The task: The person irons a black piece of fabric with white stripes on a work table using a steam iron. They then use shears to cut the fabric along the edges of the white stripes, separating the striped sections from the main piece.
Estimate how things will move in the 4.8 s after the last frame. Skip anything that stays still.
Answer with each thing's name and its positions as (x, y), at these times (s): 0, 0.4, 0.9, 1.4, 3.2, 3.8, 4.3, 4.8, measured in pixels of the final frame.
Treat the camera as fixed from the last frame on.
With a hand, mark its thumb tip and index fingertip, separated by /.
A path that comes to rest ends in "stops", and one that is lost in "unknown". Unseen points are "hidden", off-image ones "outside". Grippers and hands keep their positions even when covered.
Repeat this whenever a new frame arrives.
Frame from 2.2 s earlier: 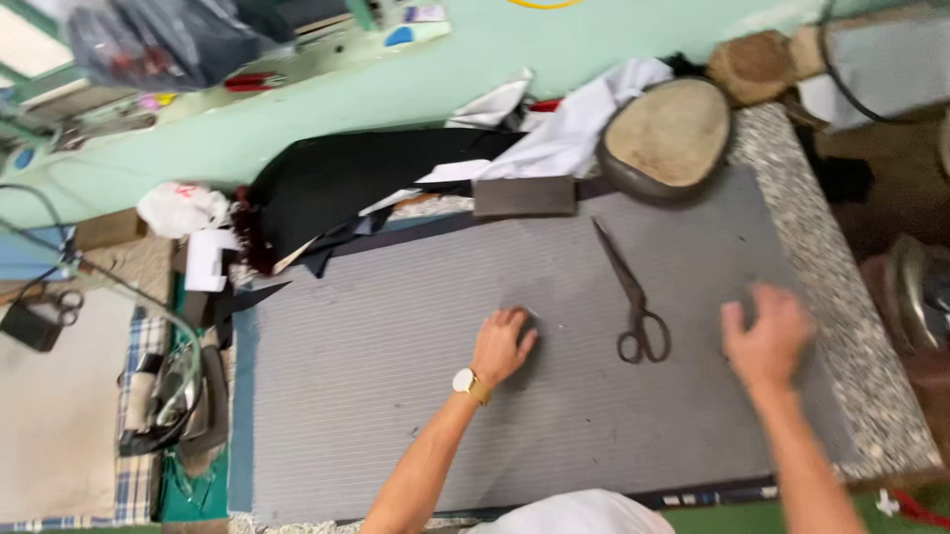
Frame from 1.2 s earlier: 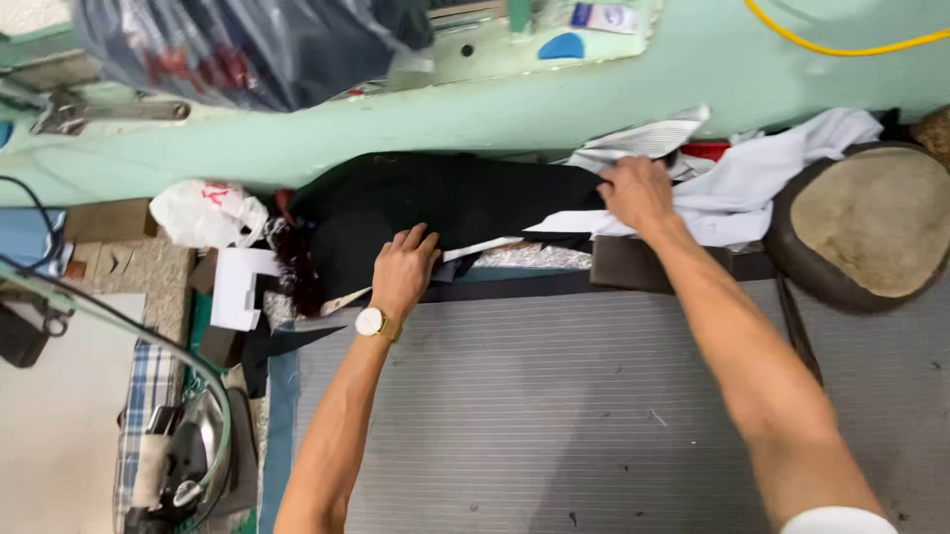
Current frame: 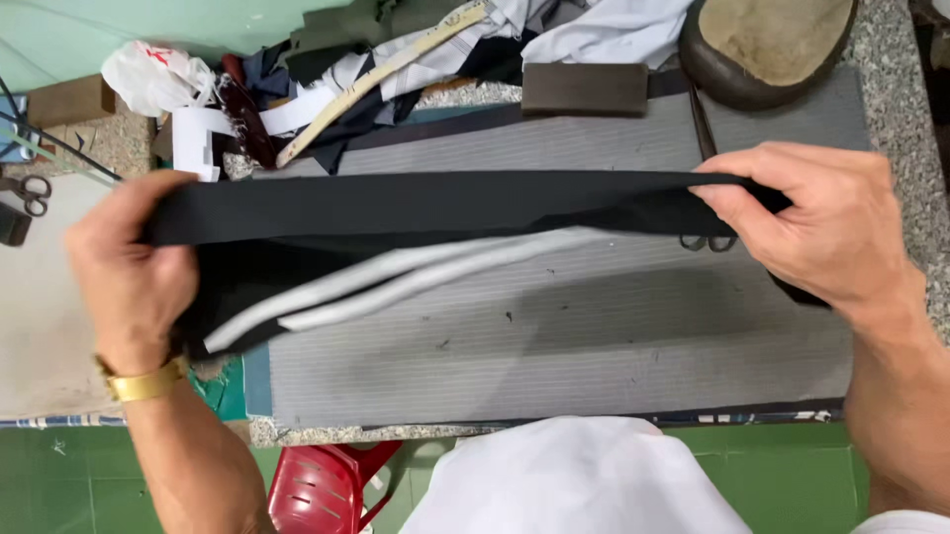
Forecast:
black fabric with two white stripes: (468, 230) (497, 272) (510, 254) (504, 263) stops
large dark metal shears: (705, 156) (705, 156) (705, 156) (714, 160) (740, 170) stops
left hand: (168, 246)/(194, 184) (364, 215)/(364, 201) (390, 287)/(370, 268) (432, 269)/(419, 245) outside unknown
right hand: (703, 174)/(706, 174) (620, 184)/(625, 185) (724, 227)/(734, 214) (686, 196)/(699, 182) unknown

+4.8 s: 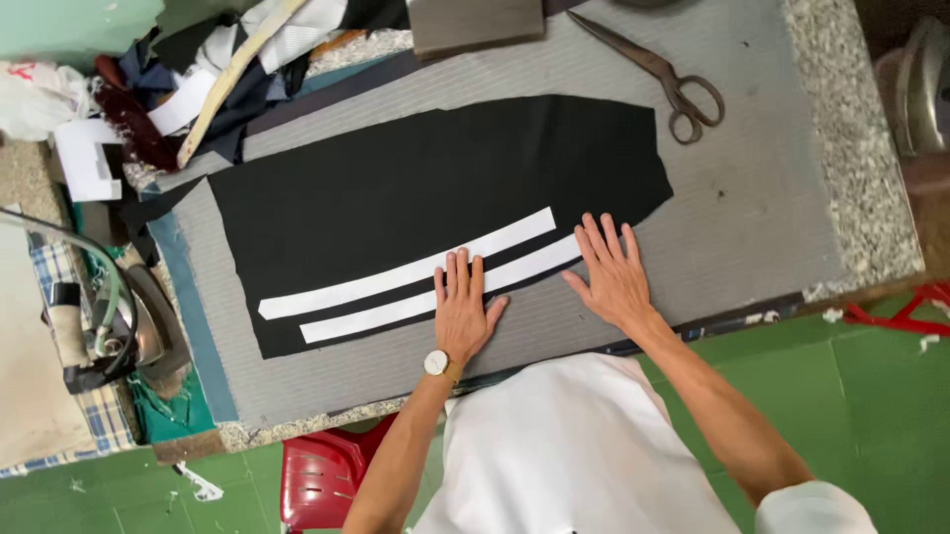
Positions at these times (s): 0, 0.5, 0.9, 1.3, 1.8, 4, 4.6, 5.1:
steam iron with white hose: (925, 101) hidden hidden hidden hidden (854, 199) (382, 327) (558, 264)
left hand: (507, 296)/(479, 256) (474, 302)/(458, 279) (358, 330)/(327, 316) (332, 337)/(320, 320) (329, 336)/(326, 322) (402, 344)/(390, 336) (336, 357)/(330, 350) (320, 366)/(310, 361)
right hand: (563, 272)/(576, 227) (580, 254)/(575, 231) (585, 254)/(580, 235) (587, 253)/(581, 235) (588, 251)/(582, 232) (833, 176)/(836, 185) (391, 355)/(386, 322) (577, 281)/(598, 260)

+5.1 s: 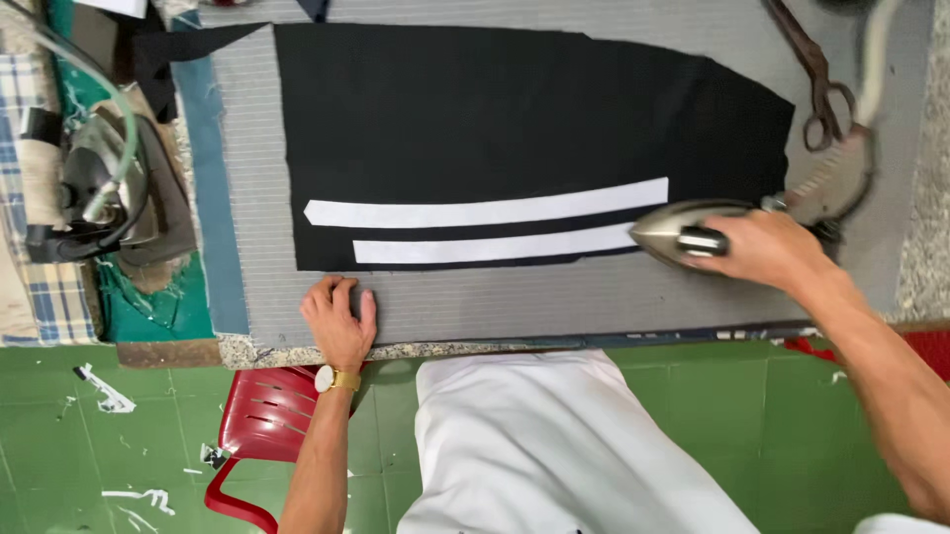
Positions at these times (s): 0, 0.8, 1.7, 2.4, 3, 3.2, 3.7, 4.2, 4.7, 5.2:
steam iron with white hose: (727, 240) (425, 241) (399, 245) (442, 248) (729, 222) (736, 218) (571, 215) (374, 211) (326, 204) (331, 206)
left hand: (367, 292)/(355, 284) (341, 290)/(339, 288) (317, 295)/(304, 275) stops
right hand: (685, 263)/(707, 246) (375, 282)/(391, 254) (354, 276)/(366, 260) (409, 259)/(412, 261) (685, 212)/(712, 215) (696, 209)/(723, 213) (520, 243)/(553, 220) (303, 248)/(343, 221) (255, 243)/(293, 213) (255, 246)/(298, 210)

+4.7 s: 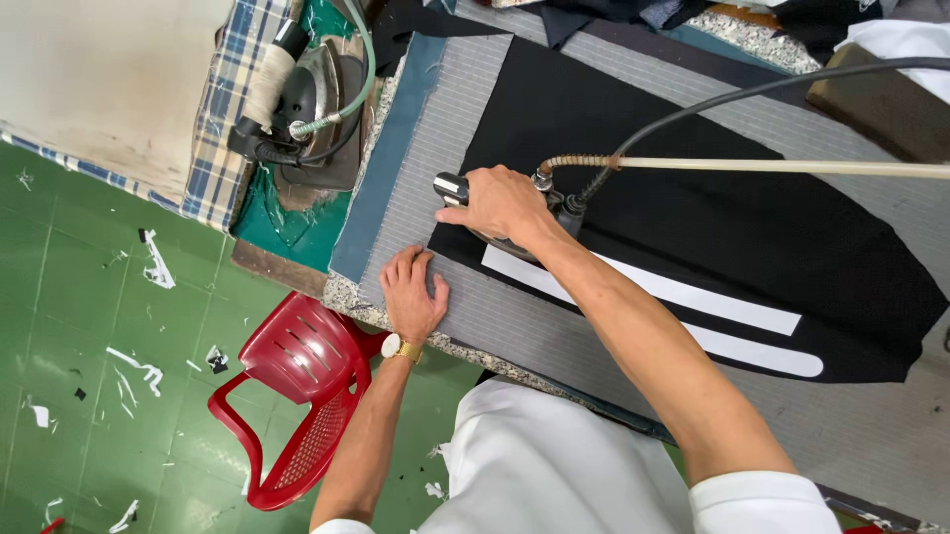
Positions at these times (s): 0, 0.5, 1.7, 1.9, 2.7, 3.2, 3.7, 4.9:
steam iron with white hose: (508, 208) (509, 210) (772, 344) (821, 363) (816, 352) (822, 355) (706, 233) (678, 195)
left hand: (439, 277)/(432, 255) (439, 275)/(432, 253) (556, 256)/(564, 242) (644, 230)/(649, 217) (654, 239)/(665, 211) (582, 218)/(577, 185) (569, 198)/(563, 163) (533, 208)/(525, 184)
right hand: (438, 216)/(471, 201) (437, 219)/(475, 200) (705, 338)/(724, 328) (758, 346)/(773, 347) (755, 335)/(773, 339) (758, 329)/(774, 334) (648, 201)/(669, 205) (603, 187)/(631, 185)

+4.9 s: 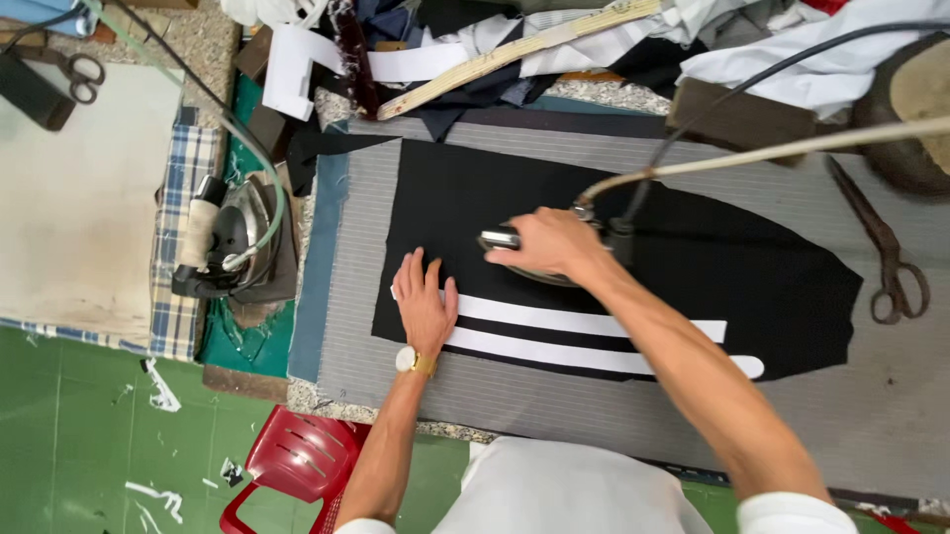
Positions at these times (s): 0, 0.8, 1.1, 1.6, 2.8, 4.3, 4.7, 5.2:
steam iron with white hose: (557, 249) (571, 260) (741, 280) (719, 345) (748, 369) (789, 380) (638, 367) (486, 338)
left hand: (453, 279)/(440, 260) (442, 302)/(430, 284) (440, 301)/(428, 282) (453, 319)/(440, 298) (452, 315)/(441, 295) (449, 320)/(440, 301) (446, 317)/(439, 298) (380, 358)/(375, 344)
right hand: (486, 259)/(520, 247) (519, 226)/(547, 241) (705, 233)/(730, 258) (674, 321)/(704, 320) (686, 378)/(712, 363) (725, 400)/(762, 389) (570, 390)/(605, 373) (414, 367)/(452, 344)

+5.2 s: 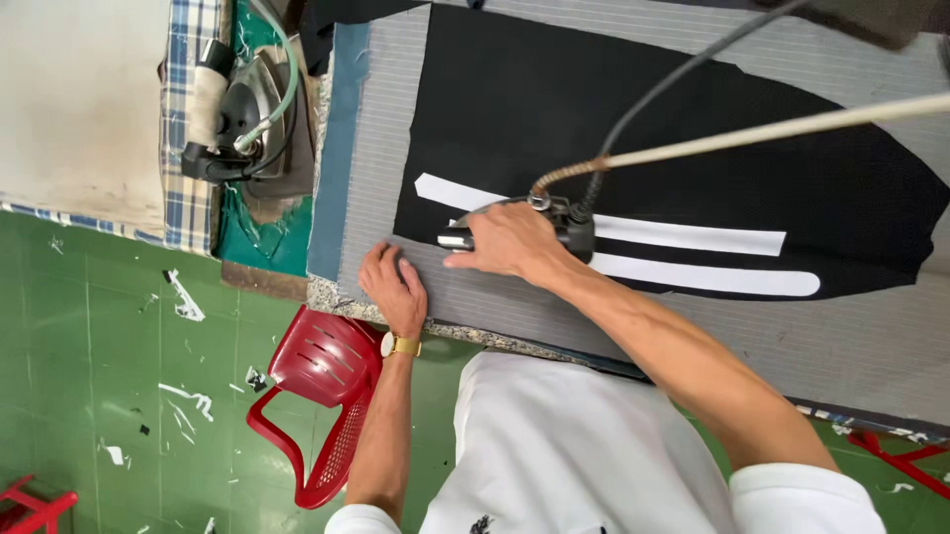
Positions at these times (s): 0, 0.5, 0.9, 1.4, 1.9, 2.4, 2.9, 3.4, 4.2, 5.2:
steam iron with white hose: (520, 237) (476, 217) (659, 260) (875, 303) (889, 297) (823, 259) (720, 256) (669, 113) (737, 170) (666, 168)
left hand: (403, 260)/(398, 246) (405, 233)/(400, 221) (481, 217)/(475, 200) (569, 197)/(567, 179) (605, 196)/(603, 179) (486, 222)/(480, 209) (457, 236)/(445, 219) stops
right hand: (442, 263)/(482, 244) (407, 229)/(450, 214) (584, 255)/(622, 250) (817, 260)/(848, 279) (824, 258)/(847, 278) (771, 219)/(809, 229) (650, 234)/(689, 233) (609, 71)/(650, 101) (666, 171)/(714, 165) (609, 128)/(651, 144)

